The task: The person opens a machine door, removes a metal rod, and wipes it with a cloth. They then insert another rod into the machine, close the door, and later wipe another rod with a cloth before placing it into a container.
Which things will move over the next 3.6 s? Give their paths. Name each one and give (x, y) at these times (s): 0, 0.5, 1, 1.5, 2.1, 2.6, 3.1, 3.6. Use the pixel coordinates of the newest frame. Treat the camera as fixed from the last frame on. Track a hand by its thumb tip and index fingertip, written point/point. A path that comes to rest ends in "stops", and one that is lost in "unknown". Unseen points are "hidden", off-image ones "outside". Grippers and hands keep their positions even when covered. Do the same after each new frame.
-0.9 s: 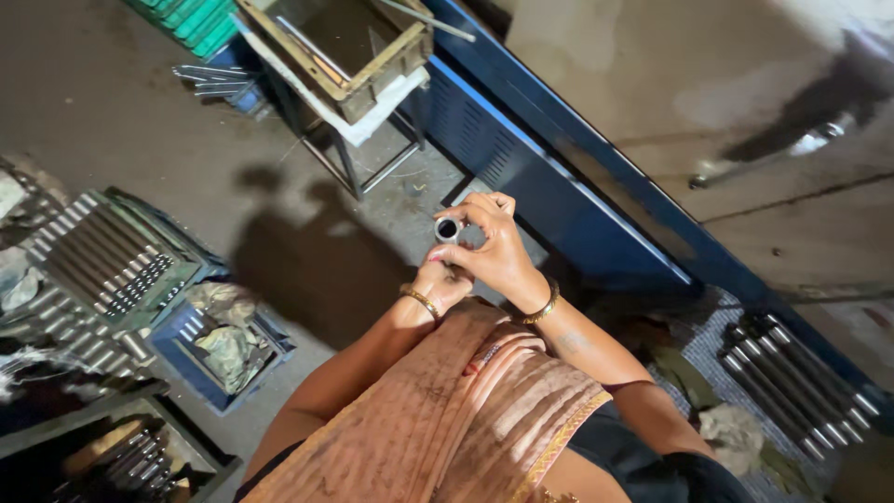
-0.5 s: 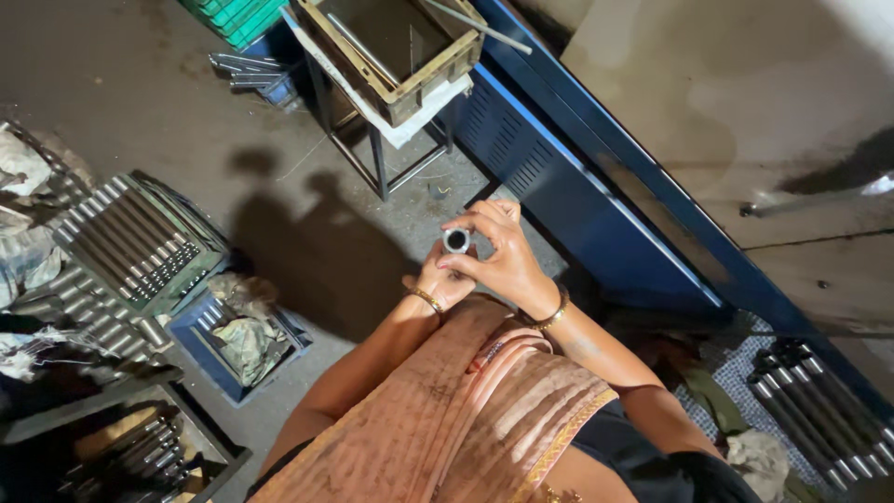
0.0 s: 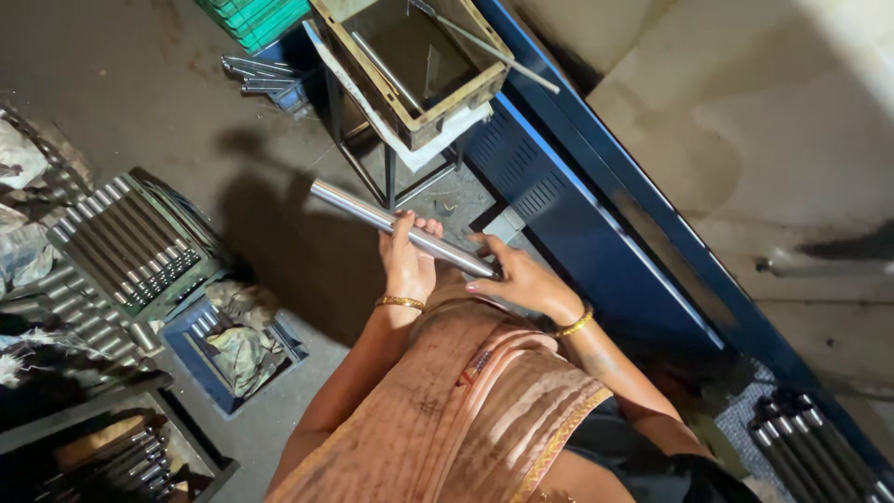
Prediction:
shiny hollow steel rod: (405, 229) (410, 140) (405, 34) (415, 8) (399, 16) (405, 37) (391, 48) (394, 67)
left hand: (410, 212)/(404, 215) (300, 81)/(292, 79) outside (422, 16)/outside (392, 9)/outside (353, 67)/(339, 44) (356, 131)/(347, 119) (360, 144)/(348, 134)
right hand: (469, 288)/(473, 240) (484, 187)/(475, 171) (462, 112)/(453, 90) (394, 17)/outside (406, 25)/(399, 3) (425, 71)/(438, 81) (402, 69)/(419, 72) (419, 100)/(424, 85)

